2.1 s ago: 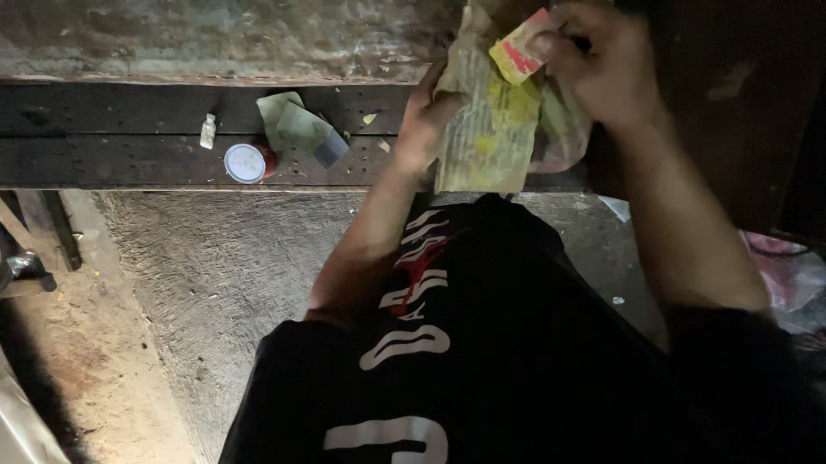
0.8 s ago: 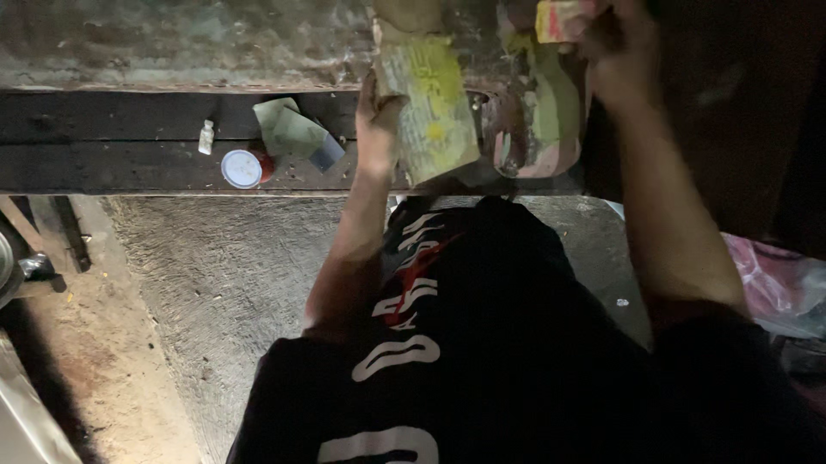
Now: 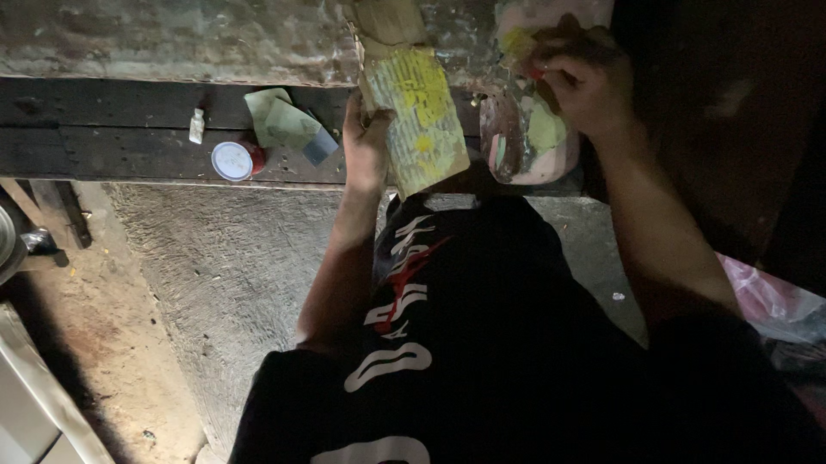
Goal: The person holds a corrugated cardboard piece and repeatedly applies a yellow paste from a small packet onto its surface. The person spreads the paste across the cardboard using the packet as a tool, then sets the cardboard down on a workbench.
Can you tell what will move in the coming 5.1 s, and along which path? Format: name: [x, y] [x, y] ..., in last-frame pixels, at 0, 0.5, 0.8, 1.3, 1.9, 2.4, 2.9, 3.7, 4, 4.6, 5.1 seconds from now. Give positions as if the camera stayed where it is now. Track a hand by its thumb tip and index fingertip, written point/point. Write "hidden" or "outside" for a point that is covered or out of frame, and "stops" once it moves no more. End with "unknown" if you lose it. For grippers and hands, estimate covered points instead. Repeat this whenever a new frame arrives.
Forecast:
paste-smeared corrugated cardboard: [408, 93] [412, 93] [409, 92] [410, 93] [412, 96] [443, 95] [454, 94] [437, 96] [431, 95] [437, 91] [439, 85]
small red and yellow spreader packet: [530, 62] [531, 54] [539, 67] [542, 66] [536, 55] [590, 48] [569, 58] [546, 46] [542, 50] [548, 40] [549, 56]
left hand: [386, 116]/[381, 85] [392, 114]/[381, 76] [392, 113]/[380, 78] [390, 113]/[378, 77] [393, 117]/[377, 75] [421, 111]/[412, 67] [430, 110]/[420, 73] [415, 115]/[404, 80] [411, 112]/[402, 81] [415, 109]/[405, 79] [417, 109]/[401, 67]
right hand: [547, 68]/[548, 68] [546, 64]/[552, 59] [554, 75]/[560, 86] [558, 79]/[562, 72] [560, 73]/[559, 63] [620, 68]/[615, 56] [574, 70]/[568, 66] [553, 57]/[551, 53] [556, 67]/[554, 65] [568, 48]/[565, 46] [553, 60]/[560, 59]

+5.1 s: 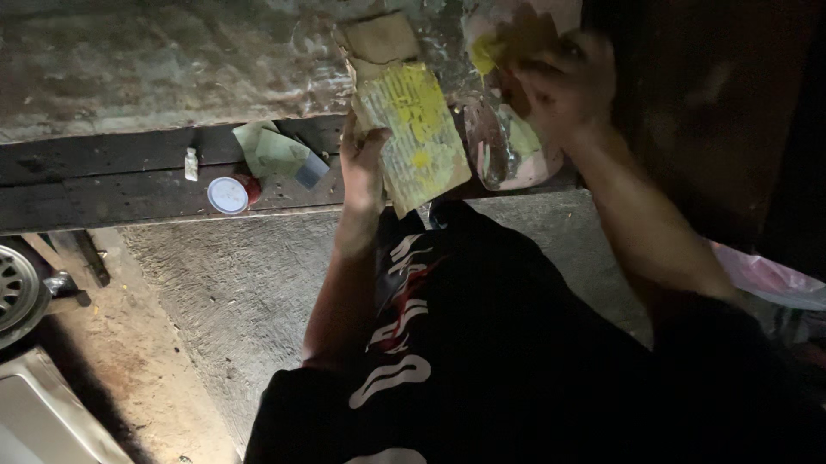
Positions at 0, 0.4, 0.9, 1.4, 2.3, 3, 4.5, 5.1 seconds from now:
paste-smeared corrugated cardboard: [405, 112] [402, 106] [412, 99] [435, 97] [443, 131] stops
small red and yellow spreader packet: [511, 72] [507, 83] [532, 56] [575, 61] [479, 83] [463, 92] [463, 111] [466, 111]
left hand: [385, 138]/[365, 99] [383, 131]/[368, 92] [390, 125]/[375, 89] [403, 115]/[408, 88] [409, 150]/[397, 100] [410, 155]/[399, 105] [412, 141]/[406, 93] [404, 143]/[390, 93]
right hand: [516, 76]/[522, 75] [513, 106]/[515, 96] [553, 68]/[554, 68] [602, 64]/[614, 51] [500, 66]/[495, 61] [478, 80]/[468, 61] [466, 101]/[455, 86] [473, 105]/[463, 84]

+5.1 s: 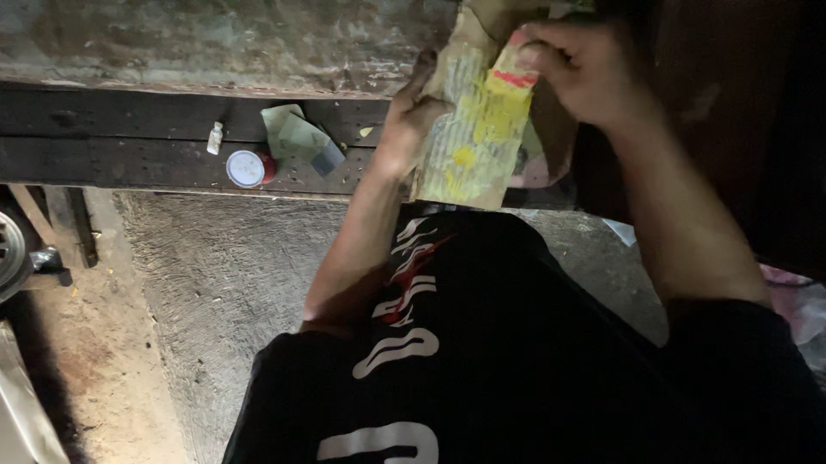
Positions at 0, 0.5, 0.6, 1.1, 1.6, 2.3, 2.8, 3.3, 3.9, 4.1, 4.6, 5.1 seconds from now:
paste-smeared corrugated cardboard: [483, 106] [472, 100] [473, 98] [463, 85] [462, 83] [463, 85] [465, 85] [464, 79] [454, 75] [455, 80] [419, 72] [402, 93]
small red and yellow spreader packet: [516, 64] [503, 72] [502, 72] [518, 46] [510, 21] [513, 23] [521, 27] [527, 33] [502, 64] [498, 72] [556, 59] [545, 80]
left hand: [445, 106]/[435, 63] [441, 108]/[436, 65] [441, 105]/[434, 61] [432, 98]/[421, 55] [432, 101]/[417, 55] [431, 102]/[420, 56] [431, 106]/[422, 54] [433, 105]/[420, 58] [436, 95]/[421, 55] [435, 99]/[418, 57] [409, 103]/[381, 61] [396, 118]/[376, 87]
right hand: [523, 57]/[517, 38] [514, 60]/[509, 41] [514, 59]/[508, 45] [541, 35]/[531, 22] [531, 4]/outside [536, 8]/[526, 1] [544, 13]/[534, 3] [544, 23]/[536, 7] [521, 55]/[516, 37] [514, 62]/[508, 51] [575, 50]/[579, 44] [560, 95]/[563, 87]

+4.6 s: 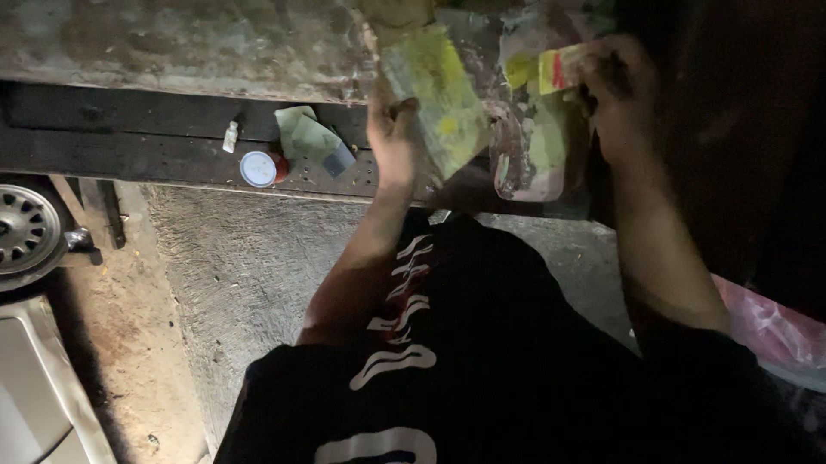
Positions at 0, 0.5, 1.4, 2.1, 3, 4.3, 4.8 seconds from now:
paste-smeared corrugated cardboard: [423, 77] [406, 99] [407, 101] [398, 106] [430, 67] [437, 77] [440, 77]
small red and yellow spreader packet: [565, 68] [556, 86] [556, 89] [533, 90] [523, 72] [550, 42] [546, 68]
left hand: [412, 109]/[384, 66] [399, 124]/[379, 92] [397, 129]/[381, 98] [390, 135]/[368, 102] [405, 87]/[408, 59] [412, 89]/[411, 62] [417, 92]/[414, 60]
right hand: [585, 61]/[590, 53] [571, 102]/[573, 93] [571, 98]/[572, 96] [551, 96]/[552, 89] [541, 93]/[540, 85] [558, 29]/[561, 21] [562, 56]/[566, 45]

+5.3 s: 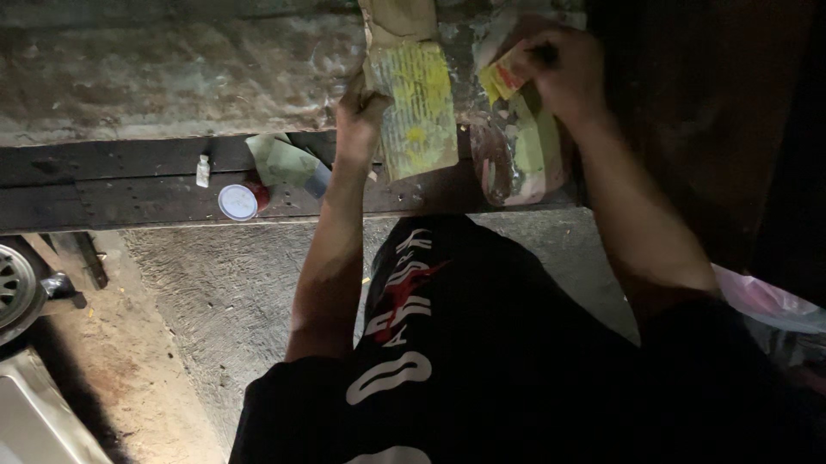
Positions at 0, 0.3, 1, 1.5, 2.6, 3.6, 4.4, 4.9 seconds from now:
paste-smeared corrugated cardboard: [409, 82] [407, 83] [409, 83] [407, 83] [407, 90] [388, 84] [400, 77] [401, 79]
small red and yellow spreader packet: [508, 72] [528, 45] [516, 75] [528, 66] [533, 75] [513, 48] [528, 56] [516, 48]
left hand: [384, 102]/[379, 67] [382, 102]/[379, 72] [381, 101]/[378, 67] [384, 104]/[376, 68] [384, 107]/[373, 72] [367, 100]/[360, 62] [376, 98]/[372, 67] [378, 99]/[369, 59]
right hand: [523, 58]/[526, 45] [544, 49]/[546, 40] [524, 80]/[524, 76] [541, 67]/[545, 62] [533, 78]/[546, 72] [533, 58]/[543, 50] [544, 55]/[553, 41] [533, 34]/[529, 22]

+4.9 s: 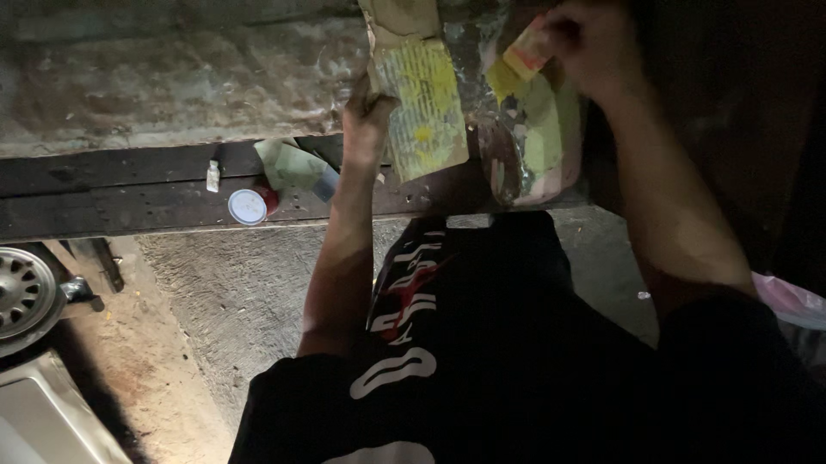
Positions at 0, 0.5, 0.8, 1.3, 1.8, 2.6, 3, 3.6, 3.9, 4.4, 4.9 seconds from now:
paste-smeared corrugated cardboard: [416, 84] [414, 83] [413, 82] [412, 79] [416, 81] [420, 82] [422, 82] [418, 81] [417, 82] [432, 77] [432, 75]
small red and yellow spreader packet: [529, 50] [526, 43] [530, 76] [525, 81] [519, 106] [531, 94] [546, 77] [520, 103] [533, 93] [516, 100] [518, 113]
left hand: [393, 104]/[384, 65] [392, 105]/[384, 70] [390, 101]/[386, 68] [388, 99]/[382, 63] [390, 99]/[388, 69] [393, 101]/[384, 66] [393, 98]/[389, 72] [392, 98]/[382, 61] [392, 100]/[391, 68] [406, 94]/[399, 56] [406, 92]/[397, 50]
right hand: [546, 36]/[543, 25] [541, 40]/[547, 27] [533, 87]/[535, 81] [540, 92]/[537, 84] [526, 130]/[524, 116] [539, 94]/[544, 80] [557, 69]/[556, 53] [529, 120]/[525, 109] [545, 108]/[545, 102] [533, 125]/[522, 120] [523, 141]/[518, 123]

